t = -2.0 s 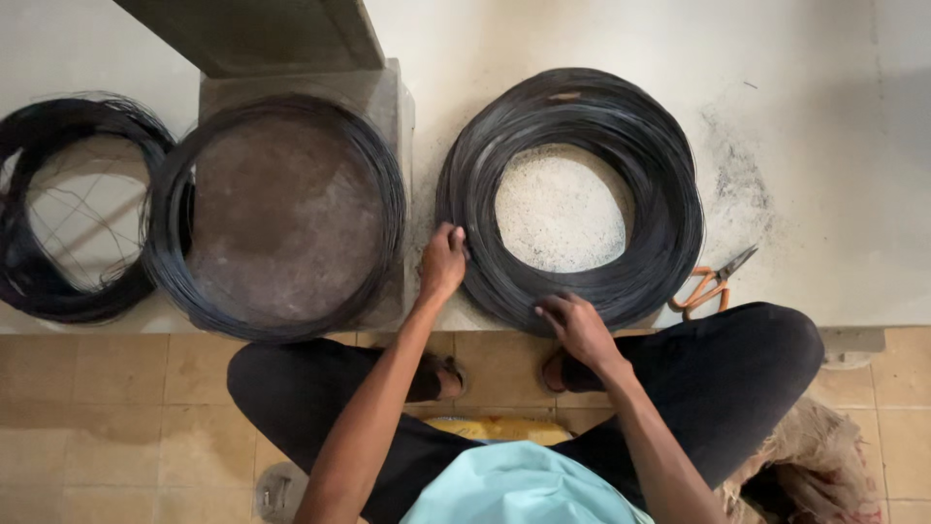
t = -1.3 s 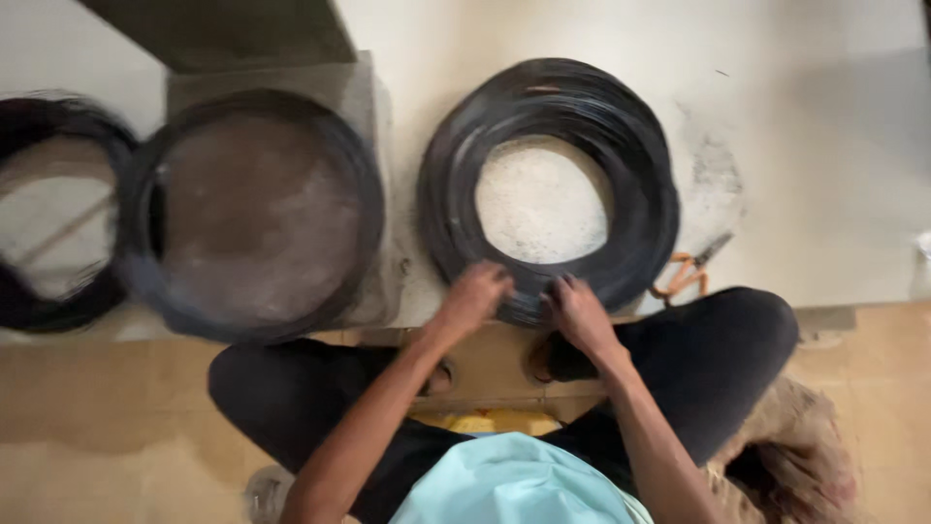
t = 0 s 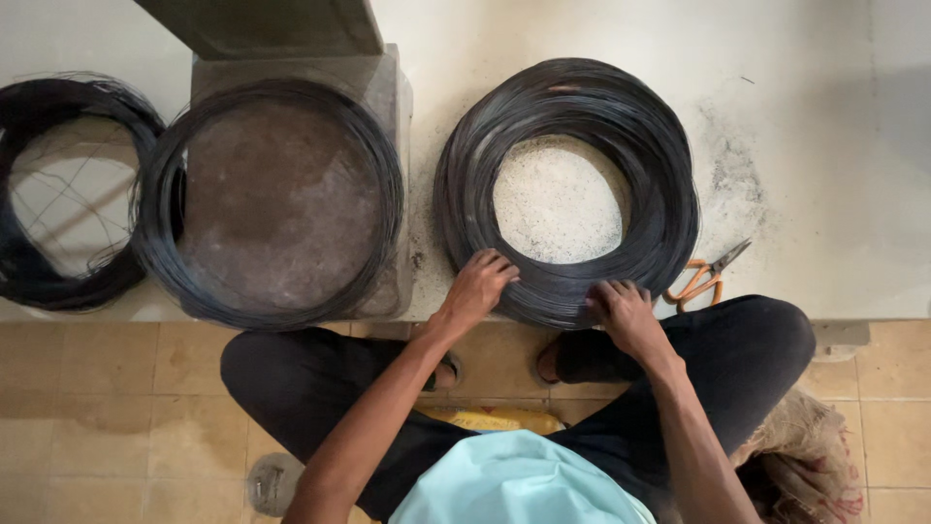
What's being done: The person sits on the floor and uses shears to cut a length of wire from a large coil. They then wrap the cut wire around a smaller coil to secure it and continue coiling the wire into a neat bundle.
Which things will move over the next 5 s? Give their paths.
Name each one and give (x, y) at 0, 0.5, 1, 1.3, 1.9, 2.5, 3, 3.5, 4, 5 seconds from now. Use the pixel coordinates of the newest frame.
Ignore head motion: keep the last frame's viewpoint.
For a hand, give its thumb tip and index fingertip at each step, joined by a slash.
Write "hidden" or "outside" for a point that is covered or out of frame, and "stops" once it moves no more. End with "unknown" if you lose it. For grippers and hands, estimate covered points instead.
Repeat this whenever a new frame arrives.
left hand: (515, 279)/(516, 277) (526, 275)/(524, 269) (564, 307)/(564, 301) (570, 322)/(577, 304) (608, 325)/(613, 298) (630, 307)/(623, 309) (570, 257)/(571, 262) (476, 176)/(467, 163) (471, 156)/(464, 154) (462, 159)/(461, 165)
right hand: (589, 304)/(595, 298) (652, 262)/(664, 253) (647, 259)/(650, 248) (661, 262)/(689, 268) (690, 258)/(700, 255) (701, 268)/(697, 273) (703, 242)/(716, 226) (719, 254)/(723, 245) (743, 242)/(745, 233) (748, 238)/(747, 231)

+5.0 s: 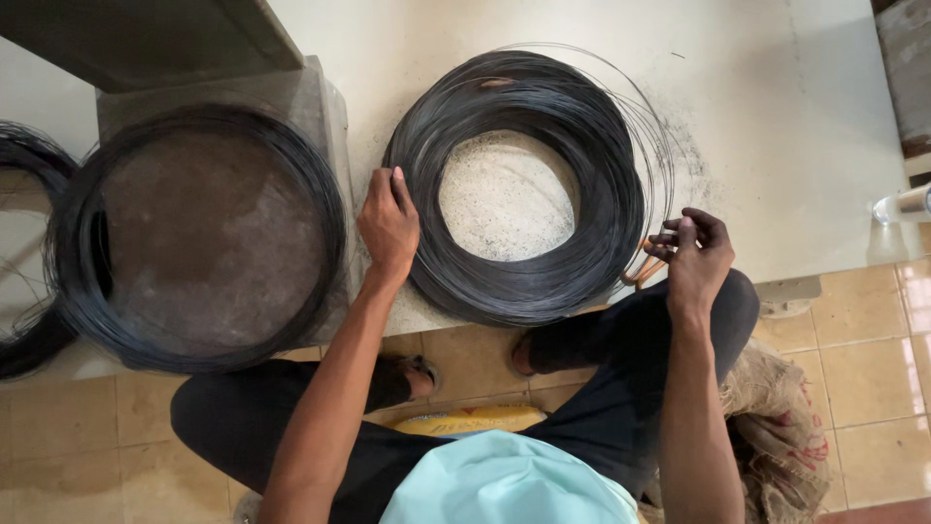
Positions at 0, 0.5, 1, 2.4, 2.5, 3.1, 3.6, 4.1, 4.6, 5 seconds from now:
left hand: (396, 174)/(397, 180) (394, 174)/(397, 179) (394, 178)/(396, 180) (403, 174)/(391, 162) (432, 193)/(424, 181) (526, 326)/(526, 302) (523, 316)/(534, 294) (559, 290)/(553, 276) (493, 309)/(503, 294) (494, 316)/(515, 285)
right hand: (688, 221)/(686, 214) (675, 215)/(680, 211) (695, 211)/(694, 206) (690, 207)/(688, 197) (672, 212)/(673, 204) (585, 295)/(591, 310) (581, 285)/(582, 304) (671, 232)/(624, 222) (591, 273)/(619, 271) (598, 257)/(582, 275)

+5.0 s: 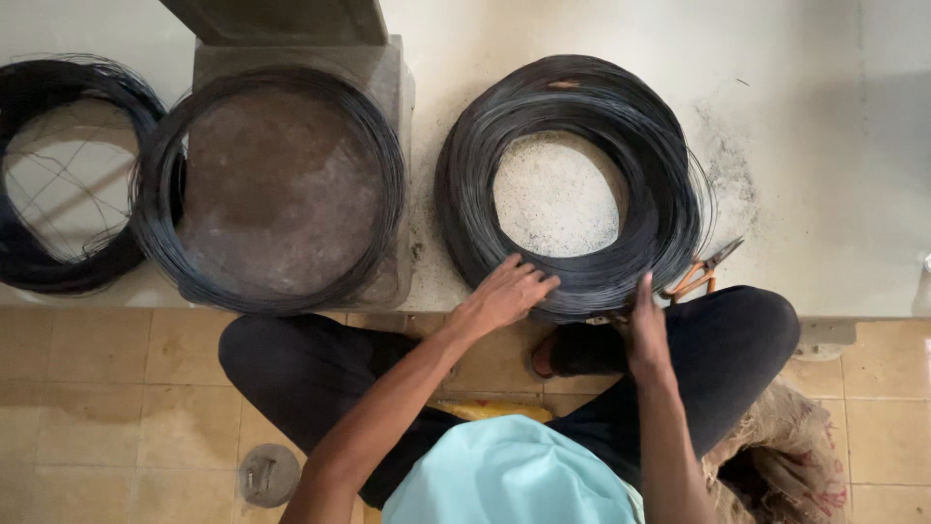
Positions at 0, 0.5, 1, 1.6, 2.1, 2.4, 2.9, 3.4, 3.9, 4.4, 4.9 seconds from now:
left hand: (529, 309)/(555, 281) (521, 265)/(522, 237) (509, 285)/(521, 281) (533, 310)/(534, 288) (507, 159)/(490, 124) (511, 144)/(495, 123) (506, 100)/(500, 79) (509, 109)/(499, 99) (520, 270)/(516, 261) (525, 270)/(530, 267) (545, 266)/(552, 267)
right hand: (649, 261)/(625, 280) (666, 217)/(669, 219) (637, 275)/(661, 286) (644, 283)/(663, 285) (663, 207)/(689, 200) (687, 203)/(700, 202) (708, 143)/(718, 139) (697, 159)/(705, 153) (552, 295)/(555, 290) (574, 290)/(574, 287) (593, 289)/(586, 282)

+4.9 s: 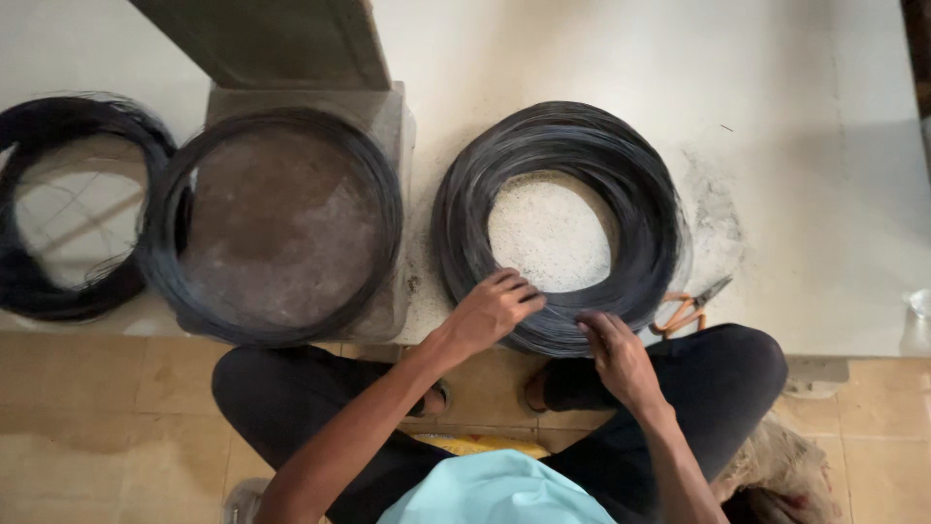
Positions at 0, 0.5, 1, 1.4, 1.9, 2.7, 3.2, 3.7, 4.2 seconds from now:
left hand: (534, 304)/(541, 305) (524, 289)/(547, 285) (518, 327)/(527, 321) (531, 336)/(532, 336) (534, 332)/(536, 331) (513, 318)/(517, 315) (518, 243)/(517, 237) (514, 226)/(523, 218) (492, 215)/(482, 179)
right hand: (581, 326)/(575, 319) (644, 311)/(662, 308) (678, 295)/(675, 288) (631, 321)/(635, 323) (674, 292)/(680, 285) (696, 301)/(699, 285) (696, 307)/(695, 291) (714, 309)/(713, 292) (706, 307)/(711, 290)

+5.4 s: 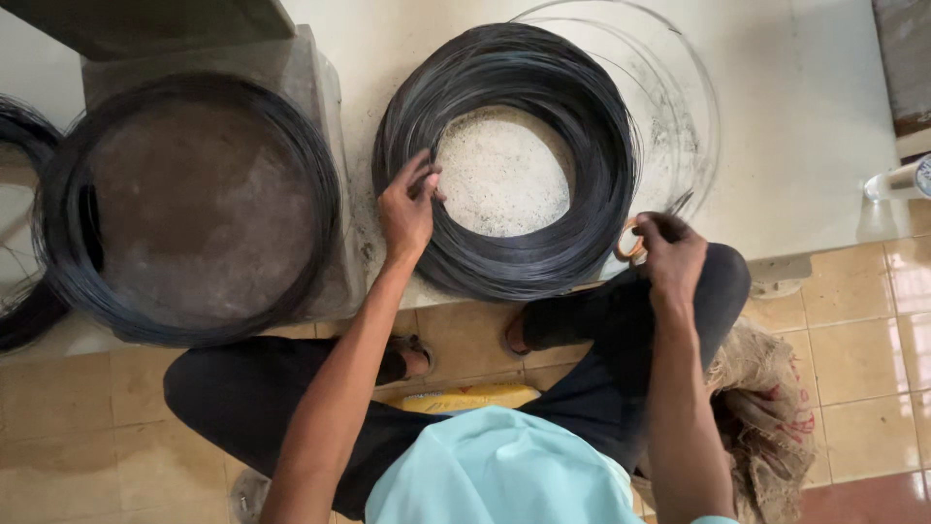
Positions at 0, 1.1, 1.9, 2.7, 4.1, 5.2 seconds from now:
left hand: (434, 175)/(428, 151) (421, 174)/(415, 155) (436, 222)/(408, 197) (415, 234)/(385, 208) (520, 293)/(522, 277) (505, 289)/(492, 282)
right hand: (639, 219)/(643, 215) (748, 187)/(735, 164) (732, 192)/(721, 180) (677, 192)/(677, 175) (578, 265)/(568, 261) (564, 269)/(559, 277)

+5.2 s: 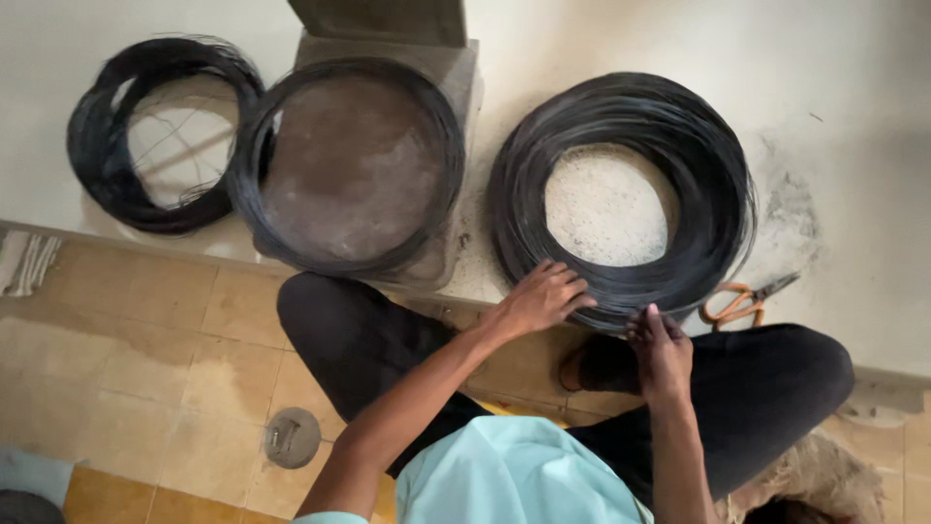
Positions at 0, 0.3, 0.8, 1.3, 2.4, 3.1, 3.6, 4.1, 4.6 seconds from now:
left hand: (592, 303)/(580, 295) (595, 304)/(590, 296) (578, 305)/(581, 286) (559, 307)/(582, 274) (596, 274)/(598, 268) (458, 231)/(433, 209) (455, 223)/(440, 224) (442, 233)/(439, 240) (450, 235)/(448, 244)
right hand: (651, 307)/(643, 314) (644, 308)/(639, 317) (607, 315)/(591, 326) (595, 307)/(607, 294) (625, 299)/(629, 273) (474, 221)/(468, 223) (471, 218)/(469, 221) (482, 233)/(483, 233) (462, 233)/(463, 235)

